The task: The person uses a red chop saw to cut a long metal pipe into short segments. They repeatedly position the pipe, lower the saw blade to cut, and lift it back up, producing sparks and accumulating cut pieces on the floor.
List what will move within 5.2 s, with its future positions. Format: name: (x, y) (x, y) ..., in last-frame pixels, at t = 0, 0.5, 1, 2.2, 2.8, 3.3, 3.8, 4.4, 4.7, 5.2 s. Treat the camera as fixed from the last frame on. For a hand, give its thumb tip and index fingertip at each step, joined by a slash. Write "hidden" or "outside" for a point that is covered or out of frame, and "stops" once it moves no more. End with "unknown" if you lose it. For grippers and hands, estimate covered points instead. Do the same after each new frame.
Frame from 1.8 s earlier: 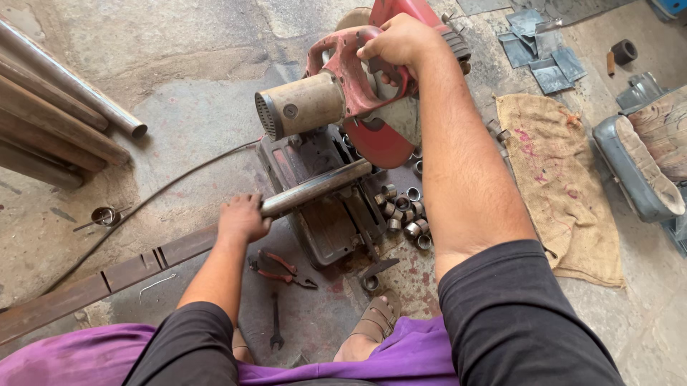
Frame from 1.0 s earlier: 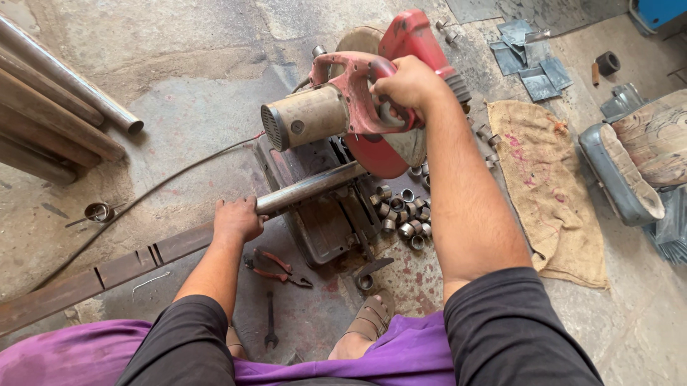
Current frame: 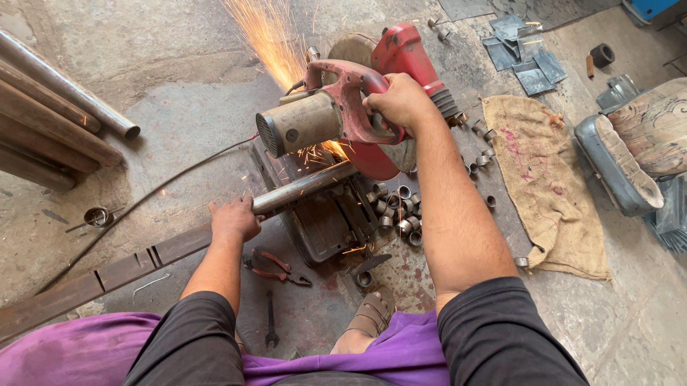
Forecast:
red chop saw: (353, 114) (353, 114) (354, 116) (356, 122) (357, 126) (359, 128) (361, 132) stops
right hand: (367, 105)/(370, 100) (366, 105)/(370, 99) (367, 107)/(371, 101) (370, 119)/(375, 114) (372, 127)/(378, 120) (374, 134)/(379, 124) (375, 142)/(379, 128) (376, 148)/(379, 132) (377, 150)/(382, 135) (376, 153)/(382, 138)

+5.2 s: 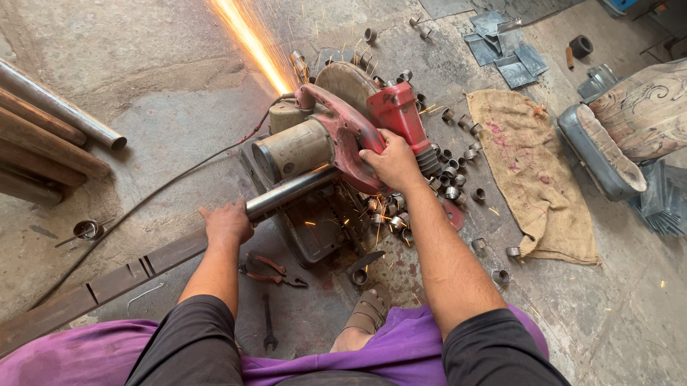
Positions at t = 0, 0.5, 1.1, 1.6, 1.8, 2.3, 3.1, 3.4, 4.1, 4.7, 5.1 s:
red chop saw: (346, 136) (345, 137) (331, 95) (321, 87) (321, 88) (322, 89) (320, 91) (323, 95) (329, 110) stops
shiny metal pipe: (293, 189) (293, 189) (288, 185) (295, 179) (316, 212) (297, 183) (293, 184) stops
left hand: (249, 225)/(241, 207) (247, 225)/(241, 202) (246, 217)/(240, 201) (254, 214)/(249, 196) (261, 222)/(269, 208) (254, 214)/(249, 198) stops
right hand: (361, 154)/(367, 139) (361, 155)/(367, 138) (340, 62)/(345, 63) (321, 45)/(331, 50) (323, 48)/(334, 52) (326, 51)/(334, 54) (328, 55)/(332, 54) (331, 64)/(335, 62) (343, 96)/(346, 93) stops

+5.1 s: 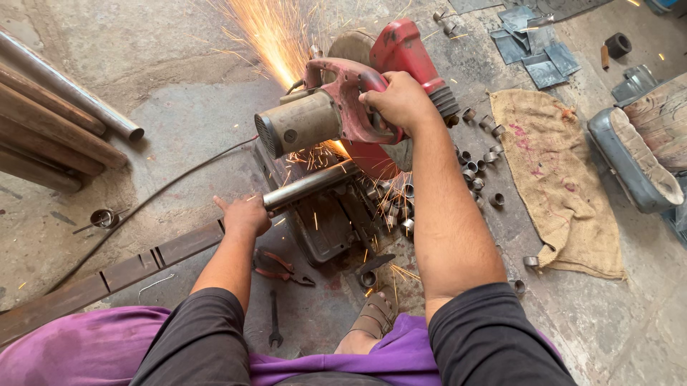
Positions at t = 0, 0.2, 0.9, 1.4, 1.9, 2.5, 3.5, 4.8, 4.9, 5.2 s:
red chop saw: (351, 113) (352, 114) (353, 115) (355, 117) (356, 120) (357, 125) (361, 131) (363, 135) (363, 137) (353, 115)
right hand: (364, 100)/(367, 97) (364, 101)/(369, 99) (366, 105)/(373, 103) (368, 109)/(375, 108) (370, 117)/(377, 114) (370, 125)/(376, 117) (373, 142)/(380, 130) (378, 156)/(386, 141) (376, 158)/(384, 140) (372, 115)/(374, 106)

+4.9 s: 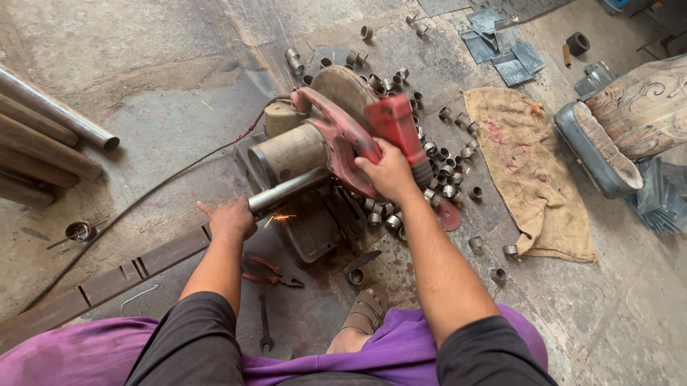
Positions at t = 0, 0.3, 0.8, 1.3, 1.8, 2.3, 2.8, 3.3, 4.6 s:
red chop saw: (343, 140) (332, 119) (312, 86) (314, 90) (315, 91) (317, 95) (319, 102) (309, 89) (311, 90)
shiny metal pipe: (292, 188) (287, 186) (278, 177) (296, 192) (293, 183) (292, 184) (291, 186) (288, 212) (282, 184)
left hand: (247, 220)/(244, 206) (252, 215)/(239, 200) (246, 216)/(231, 203) (260, 224)/(248, 201) (255, 217)/(248, 194) (260, 212)/(246, 201) (258, 214)/(248, 200) (246, 234)/(239, 220) (247, 215)/(238, 194)
right hand: (357, 161)/(365, 143) (351, 119)/(353, 110) (312, 34)/(325, 44) (319, 40)/(331, 46) (319, 49)/(330, 54) (326, 58)/(331, 60) (328, 71)/(333, 70) (310, 47)/(322, 53) (316, 50)/(324, 54)

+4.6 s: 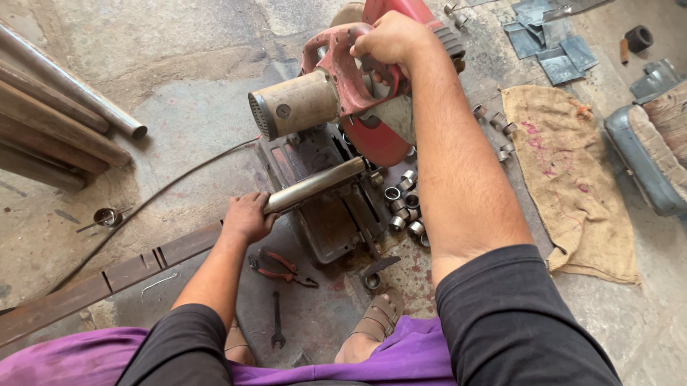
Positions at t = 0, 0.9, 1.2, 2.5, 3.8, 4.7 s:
red chop saw: (348, 93) (352, 100) (357, 106) (362, 109) (366, 112) (369, 116)
shiny metal pipe: (311, 187) (322, 183) stops
left hand: (275, 215)/(268, 195) (286, 211)/(278, 196) (285, 208)/(278, 193) stops
right hand: (355, 54)/(363, 58) (366, 73)/(368, 71) (373, 87)/(373, 85) (374, 95)/(376, 93) (378, 105)/(385, 103) (380, 116)/(385, 109)

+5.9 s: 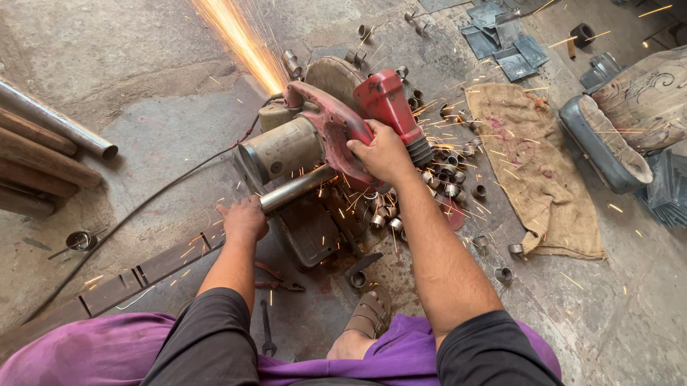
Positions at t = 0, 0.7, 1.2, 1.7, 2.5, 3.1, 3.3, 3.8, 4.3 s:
red chop saw: (335, 134) (337, 137) (340, 139) (340, 140) (325, 112) (323, 111) (323, 112) stops
shiny metal pipe: (296, 188) (296, 189) (296, 189) (295, 189) (299, 200) (282, 178) (297, 190) (309, 193) (308, 192)
left hand: (255, 215)/(254, 203) (254, 219)/(254, 203) (256, 211)/(254, 202) (256, 216)/(255, 202) (266, 226)/(259, 213) (261, 214)/(251, 195) (268, 218)/(263, 200) (275, 221)/(273, 201) (277, 221)/(272, 200)
right hand: (349, 144)/(354, 130) (351, 151)/(356, 135) (353, 155)/(359, 137) (356, 158)/(362, 143) (334, 79)/(340, 78) (325, 74)/(331, 74) (326, 77)/(336, 78) stops

